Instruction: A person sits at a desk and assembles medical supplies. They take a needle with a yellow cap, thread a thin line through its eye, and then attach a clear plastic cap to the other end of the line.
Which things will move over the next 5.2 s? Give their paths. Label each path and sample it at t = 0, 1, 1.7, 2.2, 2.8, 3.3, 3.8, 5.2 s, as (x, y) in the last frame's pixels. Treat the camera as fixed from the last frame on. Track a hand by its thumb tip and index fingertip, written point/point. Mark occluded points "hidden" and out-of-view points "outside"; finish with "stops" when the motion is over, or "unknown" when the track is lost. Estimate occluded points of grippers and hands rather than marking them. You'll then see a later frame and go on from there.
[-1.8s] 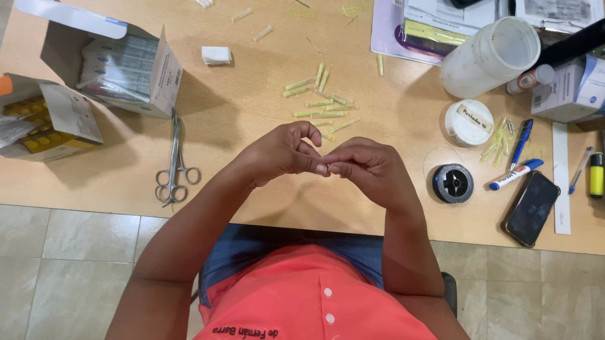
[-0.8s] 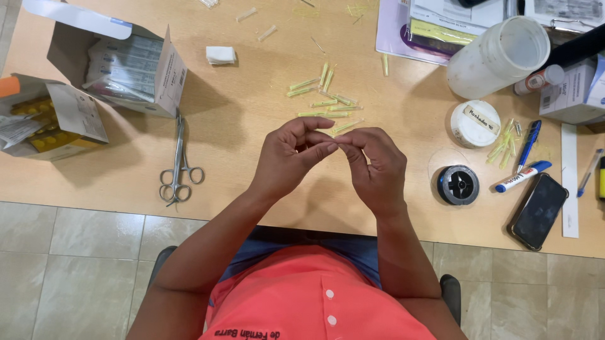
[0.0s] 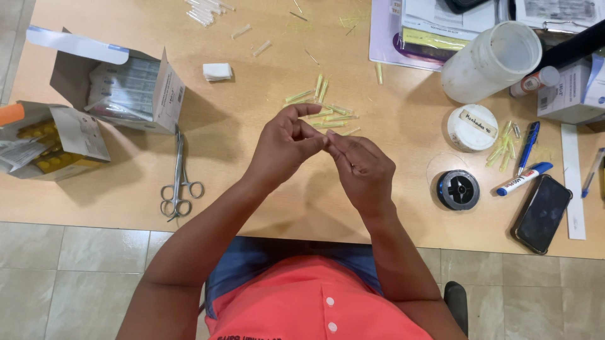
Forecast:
needle with yellow thread: (326, 136) (335, 114) (348, 152) (343, 156) (348, 159) (346, 167) (363, 162) (336, 168)
clear plastic needle cap: (262, 48) hidden (336, 151) (336, 155) (342, 160) (333, 155) (323, 150) (327, 167)
left hand: (325, 142)/(320, 109) (254, 53)/(256, 52) (331, 147)/(335, 146) (330, 150)/(336, 149) (337, 155)/(342, 156) (339, 162)/(341, 165) (316, 146)/(331, 148) (334, 172)/(335, 174)
right hand: (328, 144)/(329, 138) (340, 118)/(339, 118) (352, 154)/(354, 156) (347, 156)/(350, 155) (354, 157)/(354, 156) (347, 168)/(348, 157) (367, 160)/(367, 157) (335, 179)/(338, 165)

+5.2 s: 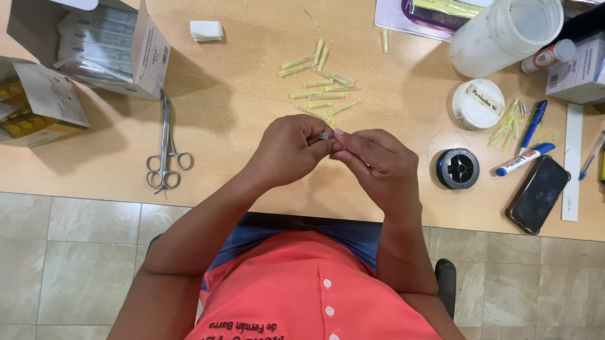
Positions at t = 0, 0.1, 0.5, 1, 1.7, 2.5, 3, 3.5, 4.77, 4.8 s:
needle with yellow thread: (336, 137) (338, 139) (350, 139) (350, 140) (348, 144) (352, 148) (352, 147) stops
clear plastic needle cap: (325, 136) (323, 136) (328, 134) (334, 141) (342, 144) (345, 148) (347, 148) (326, 138) (340, 144) (341, 145)
left hand: (333, 142)/(334, 144) (333, 144)/(334, 146) (333, 150)/(342, 124) (326, 139)/(335, 120) (334, 144)/(343, 122) (337, 143)/(352, 144) (337, 147)/(351, 147) (343, 144)/(345, 145) (325, 146)/(351, 132) (326, 147)/(351, 133)
right hand: (334, 149)/(338, 134) (338, 147)/(340, 138) (358, 135)/(357, 136) (361, 135)/(359, 139) (359, 140)/(357, 142) (367, 140)/(363, 146) (367, 140)/(362, 145) (357, 140)/(356, 143) (361, 141)/(361, 146) (361, 142)/(361, 147)

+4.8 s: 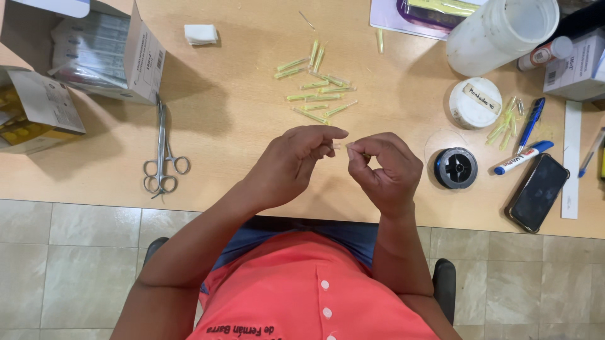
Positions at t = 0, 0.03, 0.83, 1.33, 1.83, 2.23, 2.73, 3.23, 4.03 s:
needle with yellow thread: (347, 145) (347, 145) (344, 149) (345, 151) (347, 156) (352, 157) (355, 152) (351, 146) hidden
clear plastic needle cap: (335, 146) (336, 147) (339, 149) (342, 151) (345, 156) (350, 158) (353, 153) (351, 146) hidden
left hand: (320, 148)/(345, 134) (320, 149)/(345, 135) (319, 149)/(344, 128) (329, 148)/(350, 125) (333, 154)/(355, 134) (331, 155)/(352, 151) (337, 152)/(348, 148) (340, 148)/(348, 145) (341, 137)/(338, 111)
right hand: (356, 143)/(355, 148) (355, 143)/(355, 149) (352, 146)/(354, 149) (352, 148)/(353, 148) (346, 159)/(349, 145) (346, 161)/(363, 159) (351, 156)/(363, 157) (352, 150)/(357, 145) (418, 134)/(426, 130)

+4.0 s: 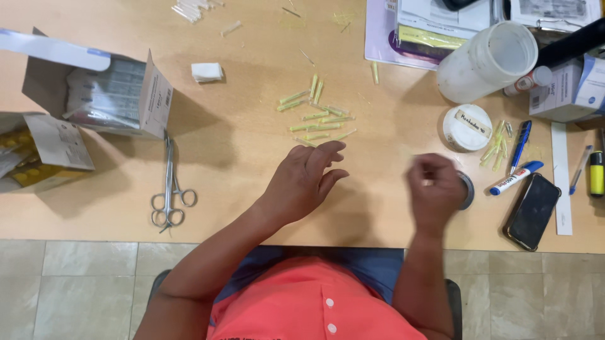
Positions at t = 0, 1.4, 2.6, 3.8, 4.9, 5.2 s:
needle with yellow thread: (345, 25) (328, 52) (337, 103) (364, 147) (366, 177) (393, 164)
left hand: (345, 171)/(341, 147) (317, 124)/(318, 110) (327, 114)/(326, 105) (332, 143)/(326, 137) (340, 163)/(336, 162) (307, 138)/(303, 137)
right hand: (416, 162)/(423, 159) (334, 71)/(335, 70) (340, 123)/(337, 110) (466, 159)/(467, 158) (342, 169)/(345, 162) (392, 153)/(391, 151)

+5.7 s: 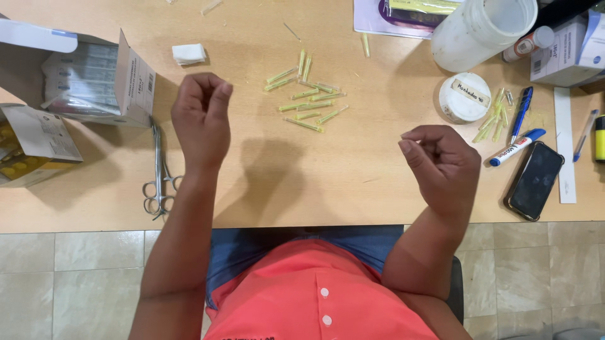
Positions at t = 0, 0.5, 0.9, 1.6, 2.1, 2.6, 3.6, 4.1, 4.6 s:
needle with yellow thread: (401, 140) (381, 220) (343, 182) (356, 158) (339, 147) (340, 148) (336, 151) (335, 158) (332, 151)
left hand: (222, 81)/(223, 87) (297, 116)/(292, 88) (349, 171)/(346, 131) (344, 175)/(347, 140) (331, 148)/(333, 125) (328, 138)/(324, 122) (338, 162)/(326, 146) (331, 171)/(334, 163) (335, 157)/(327, 144)
right hand: (404, 141)/(408, 135) (422, 181)/(406, 189) (410, 98)/(394, 97) (441, 98)/(427, 92) (383, 131)/(392, 123) (341, 156)/(351, 141) (362, 136)/(368, 120) (334, 155)/(337, 146) (341, 154)/(338, 145)

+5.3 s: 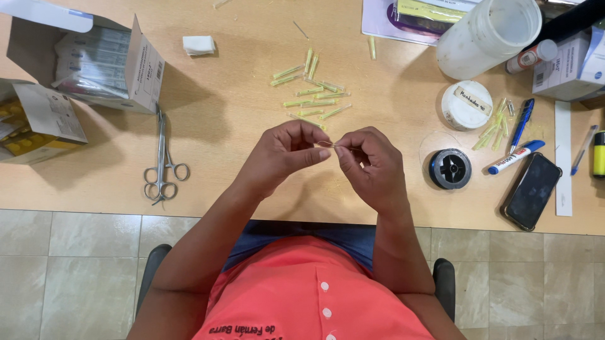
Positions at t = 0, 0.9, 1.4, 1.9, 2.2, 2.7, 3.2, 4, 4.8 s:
needle with yellow thread: (329, 144) (338, 137) (320, 126) (344, 144) (321, 125) (330, 124) (344, 153) (331, 125) (327, 127)
left hand: (332, 155)/(328, 138) (334, 140)/(332, 132) (311, 111)/(318, 103) (329, 157)/(341, 149) (318, 125)/(319, 107) (322, 131)/(323, 139) (331, 161)/(336, 166) (326, 136)/(331, 133) (327, 141)/(321, 149)
right hand: (339, 144)/(340, 143) (347, 135)/(344, 135) (332, 141)/(329, 135) (348, 126)/(345, 126) (327, 149)/(325, 149) (332, 155)/(329, 156) (352, 144)/(347, 144) (337, 149)/(334, 149) (329, 156)/(323, 153)

